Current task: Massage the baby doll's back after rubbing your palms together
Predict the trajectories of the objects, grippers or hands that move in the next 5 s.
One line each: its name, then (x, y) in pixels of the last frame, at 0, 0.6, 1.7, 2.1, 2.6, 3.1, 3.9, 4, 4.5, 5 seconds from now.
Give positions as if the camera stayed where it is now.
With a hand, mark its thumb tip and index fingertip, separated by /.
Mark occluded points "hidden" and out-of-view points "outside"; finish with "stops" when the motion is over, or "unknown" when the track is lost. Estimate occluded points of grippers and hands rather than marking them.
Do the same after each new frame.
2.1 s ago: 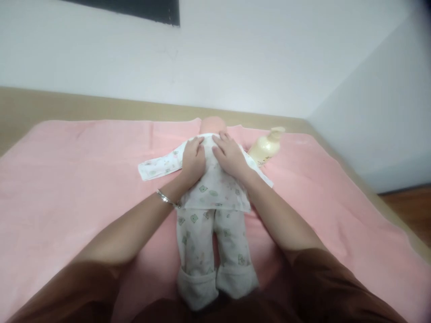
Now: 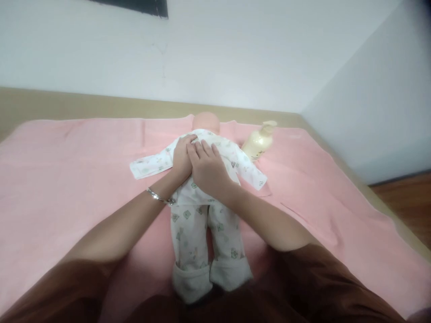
left hand: (193, 144)/(198, 138) (201, 147)/(204, 137) (200, 147)/(199, 137) (203, 149)/(200, 138) (198, 145)/(203, 141) (205, 154)/(207, 144) (200, 145)/(199, 136) (200, 145)/(198, 136) (203, 149)/(203, 141) (200, 144)/(202, 139)
right hand: (197, 160)/(190, 144) (209, 145)/(210, 135) (208, 146)/(210, 136) (210, 144)/(212, 137) (209, 146)/(211, 137) (211, 141)/(214, 134) (209, 145)/(213, 139) (208, 145)/(212, 140) (212, 144)/(213, 143) (208, 147)/(206, 138)

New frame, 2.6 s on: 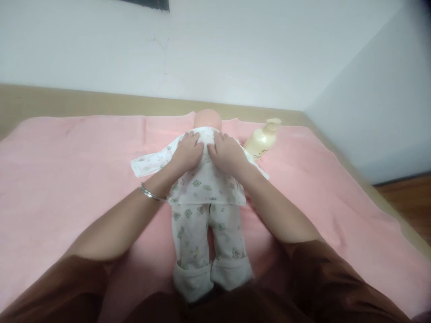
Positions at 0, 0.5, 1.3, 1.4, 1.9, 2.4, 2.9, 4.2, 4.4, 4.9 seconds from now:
left hand: (200, 143)/(204, 139) (206, 152)/(209, 142) (202, 143)/(200, 134) (202, 143)/(200, 134) (205, 147)/(205, 139) (202, 142)/(204, 137) (204, 147)/(203, 136) (202, 145)/(202, 134) (205, 147)/(205, 137) (199, 141)/(201, 144)
right hand: (211, 145)/(213, 135) (213, 139)/(216, 132) (210, 143)/(215, 137) (210, 143)/(214, 137) (214, 142)/(215, 141) (210, 145)/(208, 135) (212, 144)/(213, 141) (212, 142)/(214, 135) (212, 143)/(215, 134) (207, 151)/(210, 148)

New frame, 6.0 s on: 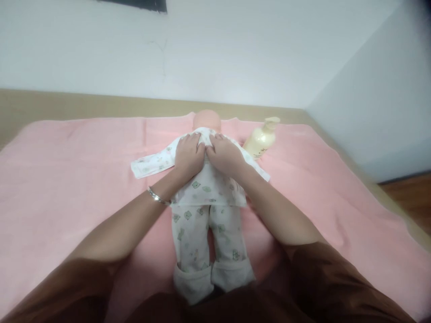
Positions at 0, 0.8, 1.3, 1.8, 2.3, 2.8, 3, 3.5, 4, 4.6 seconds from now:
right hand: (209, 146)/(208, 145) (209, 144)/(213, 133) (208, 144)/(212, 133) (209, 144)/(213, 133) (211, 149)/(212, 156) (209, 143)/(215, 135) (209, 144)/(213, 143) (207, 142)/(214, 135) (208, 149)/(212, 138) (208, 143)/(213, 131)

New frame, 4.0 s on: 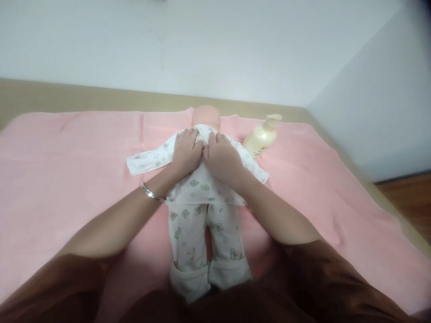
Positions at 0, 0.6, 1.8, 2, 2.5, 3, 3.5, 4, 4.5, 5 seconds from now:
left hand: (197, 141)/(201, 134) (199, 141)/(200, 133) (197, 140)/(200, 143) (197, 139)/(199, 143) (200, 142)/(204, 137) (203, 146)/(206, 149) (199, 142)/(204, 139) (199, 142)/(199, 133) stops
right hand: (207, 146)/(211, 135) (207, 139)/(213, 127) (206, 144)/(208, 146) (209, 145)/(206, 149) (209, 142)/(208, 140) (212, 138)/(211, 139) (209, 151)/(202, 149) (207, 141)/(208, 133) (215, 136)/(208, 119) (209, 142)/(203, 126)

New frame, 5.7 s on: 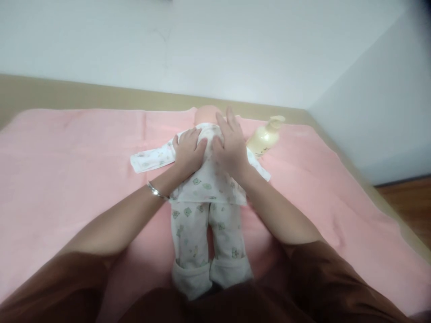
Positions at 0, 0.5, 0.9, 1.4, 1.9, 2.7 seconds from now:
right hand: (217, 139)/(212, 120) (209, 141)/(201, 137) (220, 136)/(206, 123) (275, 99)/(276, 86) (263, 100)/(256, 121) (261, 113)/(266, 122)

